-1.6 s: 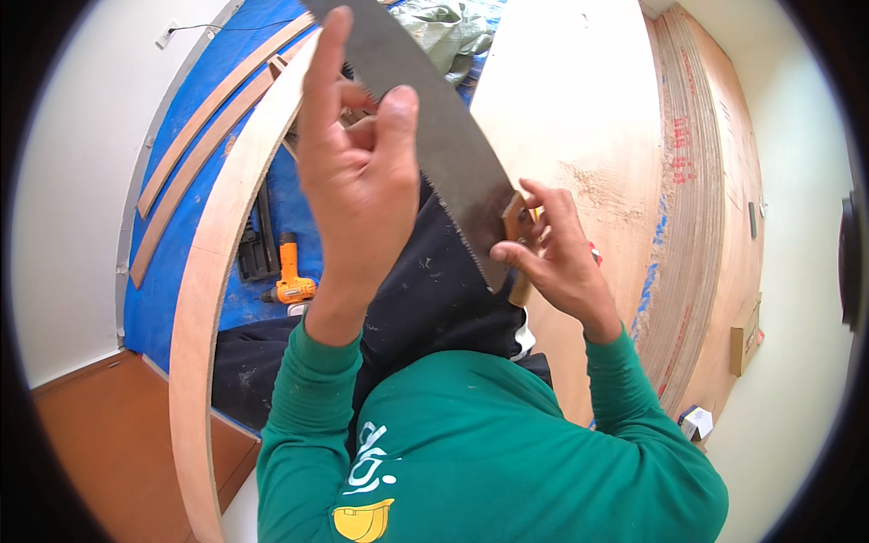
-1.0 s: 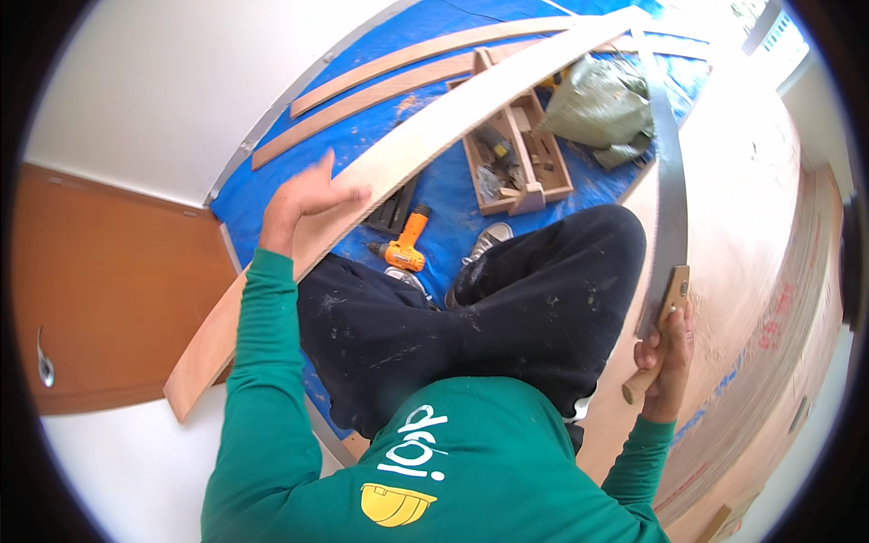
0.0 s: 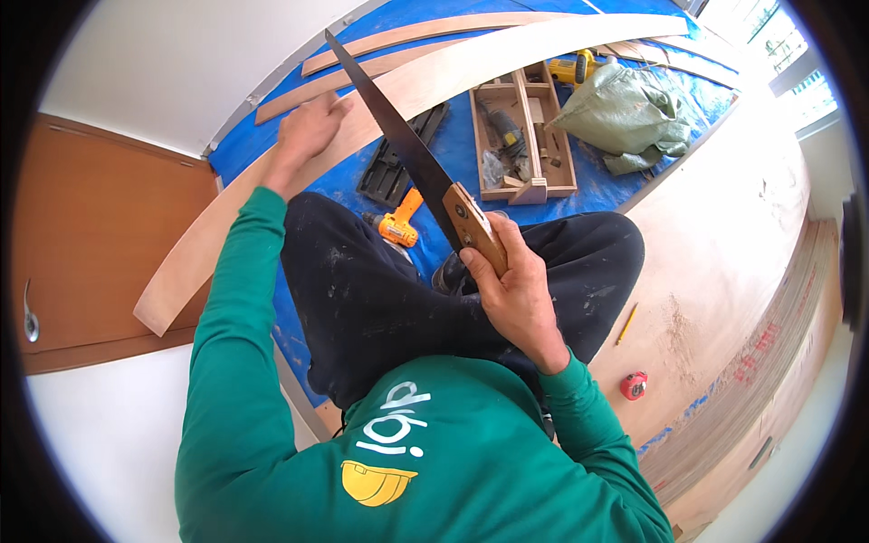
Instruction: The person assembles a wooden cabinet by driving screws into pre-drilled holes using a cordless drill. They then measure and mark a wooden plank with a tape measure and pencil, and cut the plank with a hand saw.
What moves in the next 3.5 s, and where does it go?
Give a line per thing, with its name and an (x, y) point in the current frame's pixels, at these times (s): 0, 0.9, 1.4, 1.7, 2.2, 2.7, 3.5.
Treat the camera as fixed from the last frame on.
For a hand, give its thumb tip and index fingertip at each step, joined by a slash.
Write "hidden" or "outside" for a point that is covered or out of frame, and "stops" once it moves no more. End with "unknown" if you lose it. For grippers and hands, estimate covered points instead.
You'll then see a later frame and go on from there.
hand saw with wooden handle: (418, 160) (469, 133) (427, 170) (434, 173) (449, 187) (438, 172) (452, 174)
long pale wooden plank: (401, 92) (422, 101) (408, 110) (416, 105) stops
left hand: (350, 103)/(339, 102) (401, 105)/(389, 112) (372, 115)/(364, 130) stops
right hand: (468, 252)/(481, 218) (515, 216)/(527, 194) (485, 242)/(493, 216) (495, 250)/(500, 214) (517, 277)/(521, 239) (490, 235)/(491, 201) (517, 239)/(518, 208)

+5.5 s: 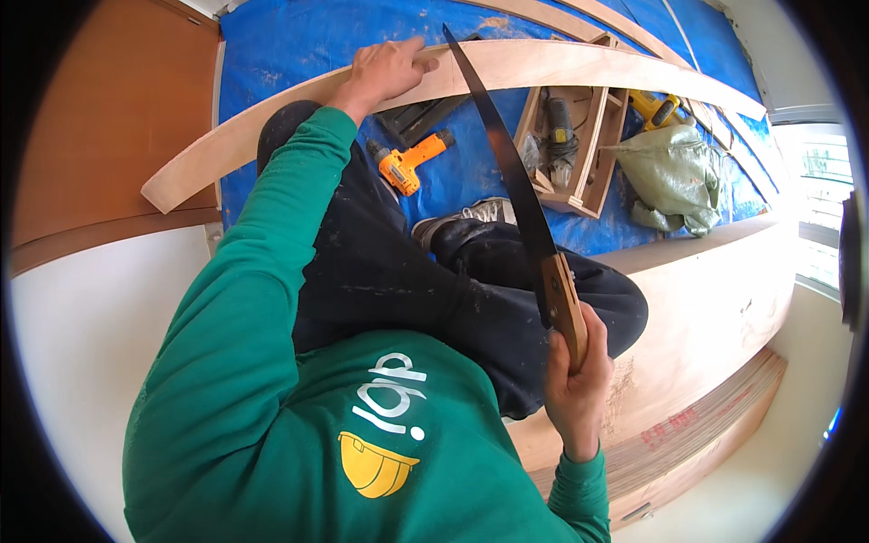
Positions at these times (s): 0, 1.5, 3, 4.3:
hand saw with wooden handle: (519, 187) (478, 88) (488, 119) (507, 159)
right hand: (552, 314)/(570, 276) (510, 168)/(523, 141) (521, 213)/(537, 180) (541, 278)/(561, 238)

